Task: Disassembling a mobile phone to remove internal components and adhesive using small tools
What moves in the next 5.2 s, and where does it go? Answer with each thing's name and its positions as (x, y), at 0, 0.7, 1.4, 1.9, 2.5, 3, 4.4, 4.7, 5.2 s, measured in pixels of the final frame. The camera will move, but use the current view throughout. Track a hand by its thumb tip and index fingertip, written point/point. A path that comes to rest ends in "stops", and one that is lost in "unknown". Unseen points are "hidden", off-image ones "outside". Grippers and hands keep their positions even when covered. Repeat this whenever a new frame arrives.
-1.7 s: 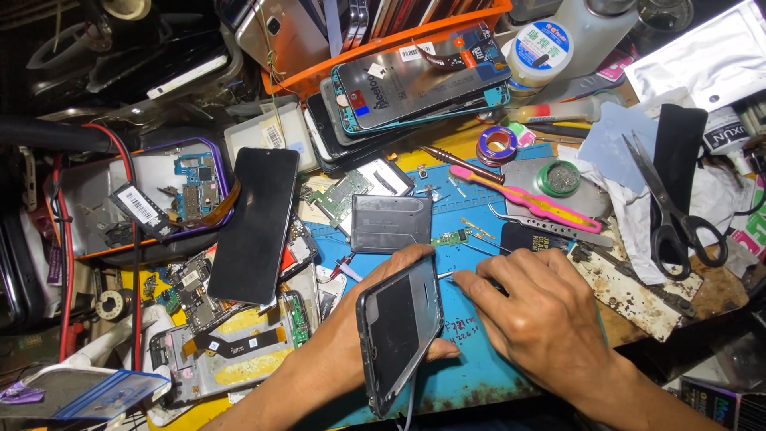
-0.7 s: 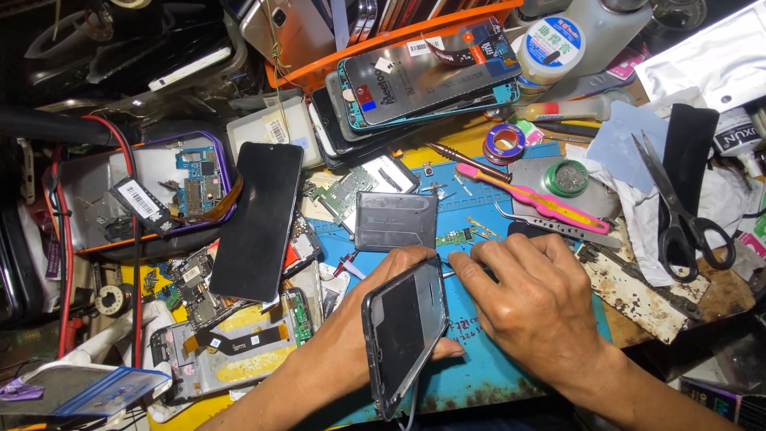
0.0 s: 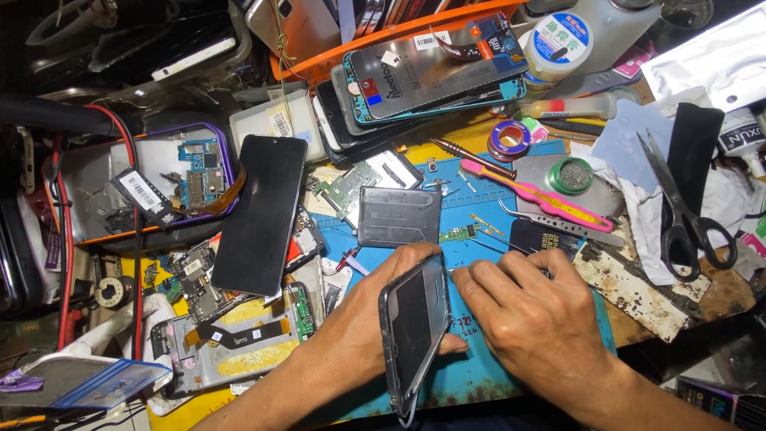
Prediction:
thin metal scraper blade: (452, 273) (456, 261) (455, 275) (455, 290) (453, 272) (451, 273) (462, 280) (453, 263) (457, 319)
right hand: (471, 280)/(466, 275) (464, 271)/(461, 263) (463, 290)/(458, 279) (465, 305)/(459, 292) (473, 279)/(459, 267) (473, 279)/(459, 267) (478, 294)/(469, 279) (474, 264)/(460, 255) (476, 328)/(467, 317)

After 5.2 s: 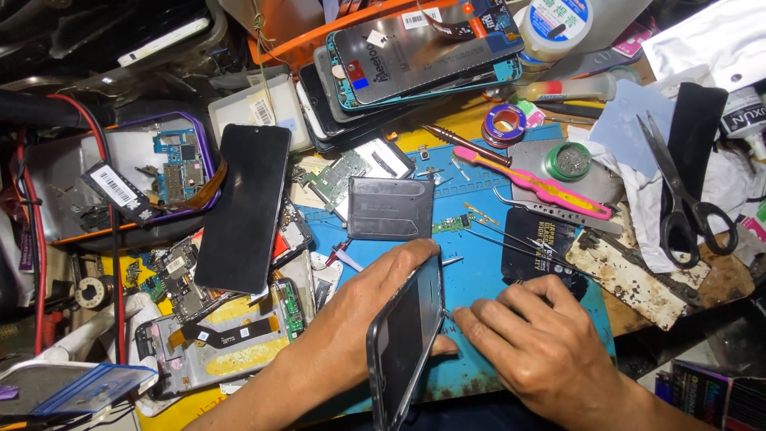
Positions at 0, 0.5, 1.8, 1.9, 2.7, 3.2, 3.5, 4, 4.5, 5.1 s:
gray phone frame: (406, 341) (408, 344) (421, 352) (420, 352) (425, 354) (423, 355) (424, 355) (422, 357) (423, 348) (423, 358)
thin metal scraper blade: (450, 314) (452, 304) (453, 310) (454, 310) (455, 317) (454, 318) (453, 328) (455, 320) (455, 292) (455, 296)
left hand: (455, 351)/(440, 257) (453, 355)/(440, 253) (460, 354)/(444, 265) (459, 355)/(443, 265) (460, 353)/(440, 276) (459, 355)/(439, 273) (461, 354)/(439, 275) (458, 353)/(439, 273) (464, 344)/(444, 269) (447, 387)/(436, 299)
right hand: (470, 323)/(460, 311) (471, 316)/(461, 298) (471, 313)/(466, 308) (471, 312)/(464, 306) (463, 316)/(466, 313) (461, 320)/(464, 316) (461, 328)/(464, 326) (462, 323)/(468, 322) (465, 292)/(467, 290) (477, 293)/(468, 293)

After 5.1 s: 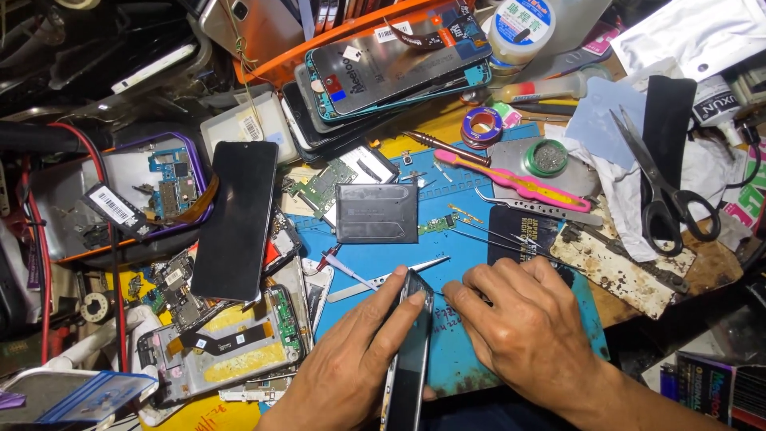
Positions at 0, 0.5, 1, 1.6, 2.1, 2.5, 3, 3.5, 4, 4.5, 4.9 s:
thin metal scraper blade: (439, 295) (440, 290) (440, 290) (437, 279) (433, 285) (434, 313) (435, 340) (437, 305) (438, 275) stops
left hand: (435, 384)/(418, 297) (396, 352)/(426, 302) (420, 364)/(397, 274) (414, 349)/(401, 279) (414, 348)/(401, 280) (414, 348)/(401, 279) (417, 348)/(403, 279) (414, 349)/(399, 274) (419, 345)/(394, 261) stops
right hand: (460, 290)/(451, 290) (458, 288)/(451, 286) (460, 287)/(451, 289) (461, 273)/(449, 278) (455, 279)/(448, 282) (451, 316)/(447, 309) (452, 349)/(451, 341) (464, 338)/(453, 334) (445, 284)/(442, 273) stops

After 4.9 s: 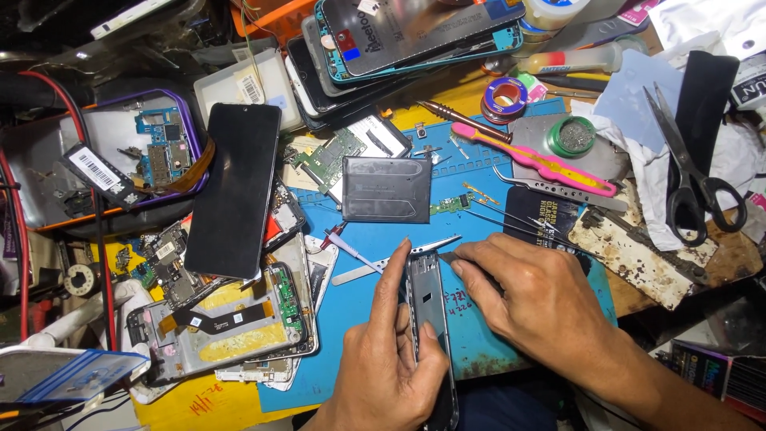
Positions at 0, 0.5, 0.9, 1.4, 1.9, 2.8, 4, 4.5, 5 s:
gray phone frame: (431, 339) (431, 339) (431, 339) (430, 339) (431, 341) (429, 339) (431, 274) (397, 241) (405, 255)
thin metal scraper blade: (449, 256) (449, 256) (449, 254) (447, 253) (446, 256) (453, 271) (540, 276) stops
pink and yellow toothbrush: (534, 159) (534, 159) (534, 159) (534, 159) (534, 159) (534, 159) (522, 144) (539, 281) (560, 186)
left hand: (428, 329)/(407, 239) (430, 328)/(407, 239) (428, 330)/(407, 241) (429, 330)/(406, 239) (428, 332)/(407, 241) (425, 328)/(402, 238) (402, 233)/(389, 151) (371, 208)/(348, 137) (383, 220)/(365, 147)
right hand: (457, 266)/(451, 255) (457, 267)/(453, 253) (458, 265)/(454, 254) (456, 259)/(460, 259) (454, 265)/(457, 262) (462, 280)/(457, 274) (530, 159)/(529, 145) (533, 296)/(514, 270) (582, 199)/(527, 192)

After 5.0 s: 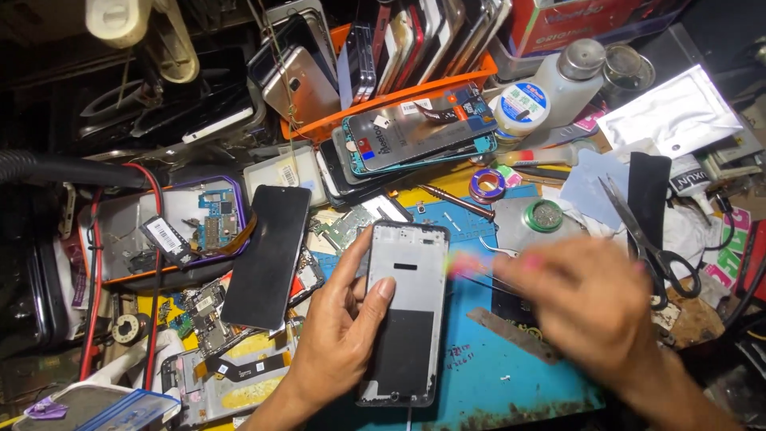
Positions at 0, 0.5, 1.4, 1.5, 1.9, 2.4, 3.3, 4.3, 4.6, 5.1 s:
gray phone frame: (405, 314) (403, 309) (407, 340) (401, 346) (408, 341) (399, 320) (413, 358) (406, 360) stops
thin metal scraper blade: (512, 334) (512, 334) hidden hidden hidden (486, 315) (452, 295) (422, 289) (416, 288) (414, 283)
pink and yellow toothbrush: (524, 261) (522, 259) (508, 266) stops
left hand: (388, 284)/(375, 226) (383, 282)/(369, 228) (374, 306)/(389, 227) (378, 313)/(395, 242) (399, 319)/(388, 246) (383, 273)/(377, 230) (413, 268)/(425, 300) (391, 292)/(405, 274) stops
right hand: (544, 271)/(500, 264) (525, 277)/(495, 252) (442, 338)/(428, 339) (435, 342)/(421, 344) (435, 315)/(441, 320) (490, 321)/(507, 305) (465, 306)/(456, 294) (432, 296)/(429, 292) (430, 295)/(430, 293) (424, 287)/(424, 281)

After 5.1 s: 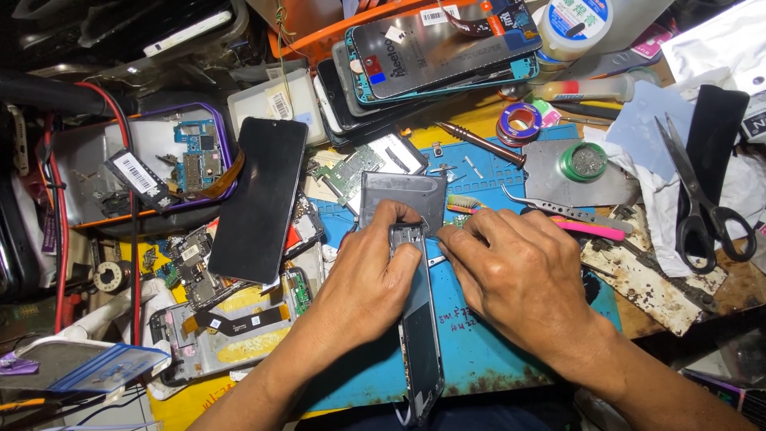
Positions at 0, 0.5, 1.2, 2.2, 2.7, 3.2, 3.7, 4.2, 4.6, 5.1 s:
thin metal scraper blade: (433, 236) (433, 232) (432, 230) (429, 245) (429, 264) (430, 260) (430, 268) (433, 296) (434, 314) (437, 343)
right hand: (442, 241)/(442, 234) (442, 231)/(456, 234) (440, 232)/(452, 233) (447, 245)/(441, 243) (454, 256)/(444, 261) (458, 257)/(441, 249) (455, 270)/(443, 264) (460, 295)/(447, 289) (457, 319)/(445, 308) (455, 344)/(452, 344)

